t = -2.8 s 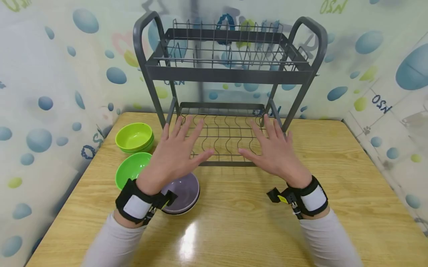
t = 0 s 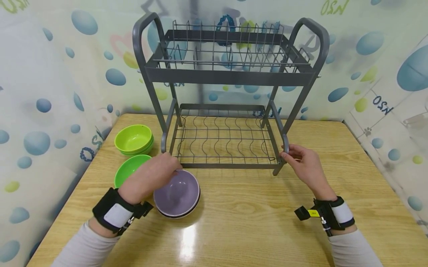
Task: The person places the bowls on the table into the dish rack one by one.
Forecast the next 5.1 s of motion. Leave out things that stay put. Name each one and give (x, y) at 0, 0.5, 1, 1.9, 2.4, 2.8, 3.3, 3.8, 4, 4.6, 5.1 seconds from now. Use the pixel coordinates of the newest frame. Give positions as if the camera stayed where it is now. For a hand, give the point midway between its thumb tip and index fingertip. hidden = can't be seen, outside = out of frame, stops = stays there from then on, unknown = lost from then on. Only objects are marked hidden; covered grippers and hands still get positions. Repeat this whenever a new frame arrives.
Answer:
purple bowl: (177, 193) (181, 185) (199, 177) (211, 174) (213, 173) (220, 167) (227, 139) (231, 112) (233, 103) (241, 101) (247, 107)
left hand: (174, 175) (177, 166) (197, 159) (206, 157) (209, 155) (183, 142) (162, 143) stops
right hand: (278, 151) (283, 149) (256, 172) (222, 190) (226, 188) (231, 182) (236, 154) (237, 117) (238, 105) (245, 95) (252, 101)

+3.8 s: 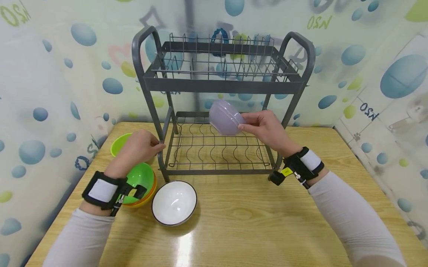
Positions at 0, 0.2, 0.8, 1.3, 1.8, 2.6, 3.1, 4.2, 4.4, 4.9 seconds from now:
purple bowl: (226, 118) (227, 110) (236, 108) (241, 114) (243, 118) (246, 119) (248, 120) stops
right hand: (232, 123) (232, 112) (239, 102) (246, 108) (246, 111) (251, 112) (253, 115) (251, 114) (242, 122) (242, 169)

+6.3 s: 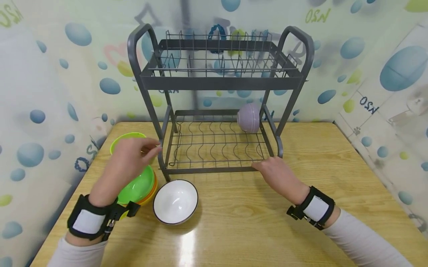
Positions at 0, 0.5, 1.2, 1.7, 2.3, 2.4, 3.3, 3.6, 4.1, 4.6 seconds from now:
white bowl with dark rim: (175, 202) (175, 202) (175, 202) (176, 202) (177, 202) (177, 202) (188, 197) (192, 191) (200, 187) (202, 188)
left hand: (158, 148) (177, 178) (181, 187) (178, 186) (176, 184) (176, 184) (182, 179) (190, 172) (196, 169) (199, 172)
right hand: (254, 168) (254, 168) (254, 168) (254, 168) (254, 167) (254, 167) (254, 167) (252, 169) (227, 189) (218, 201)

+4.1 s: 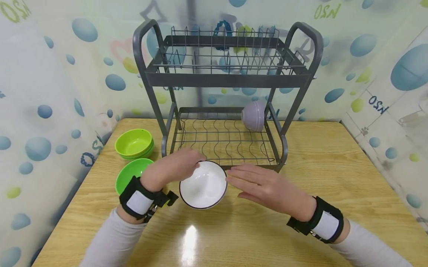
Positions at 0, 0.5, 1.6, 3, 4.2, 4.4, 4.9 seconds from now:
white bowl with dark rim: (203, 185) (205, 187) (214, 188) (215, 128) (225, 100) (226, 101) (227, 109)
left hand: (199, 167) (202, 170) (202, 164) (162, 141) stops
right hand: (230, 188) (221, 200) (232, 199) (229, 134) (230, 95) (231, 98) (229, 108)

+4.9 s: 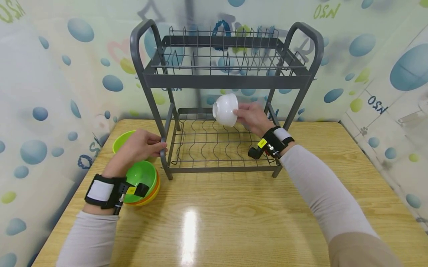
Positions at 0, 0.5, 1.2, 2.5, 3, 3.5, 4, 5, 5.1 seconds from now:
left hand: (162, 146) (163, 147) (162, 147) (162, 147) (162, 147) (162, 147) (162, 147) (123, 147) (117, 154)
right hand: (229, 109) (231, 112) (232, 113) (230, 114) (234, 115) (242, 150) (247, 169) stops

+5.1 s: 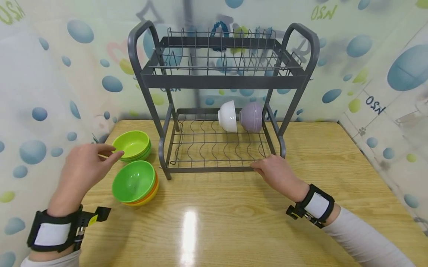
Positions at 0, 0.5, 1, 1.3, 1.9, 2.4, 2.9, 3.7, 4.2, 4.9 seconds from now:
bright green bowl: (134, 182) (134, 182) (135, 180) (135, 180) (134, 180) (134, 178) (144, 170) (185, 176) (202, 187) (206, 186)
left hand: (116, 154) (120, 176) (121, 176) (119, 176) (116, 173) (112, 171) (126, 157) (174, 162) (192, 173) (195, 171)
right hand: (248, 170) (249, 169) (249, 169) (249, 169) (249, 169) (249, 169) (249, 169) (239, 170) (217, 195) (216, 198)

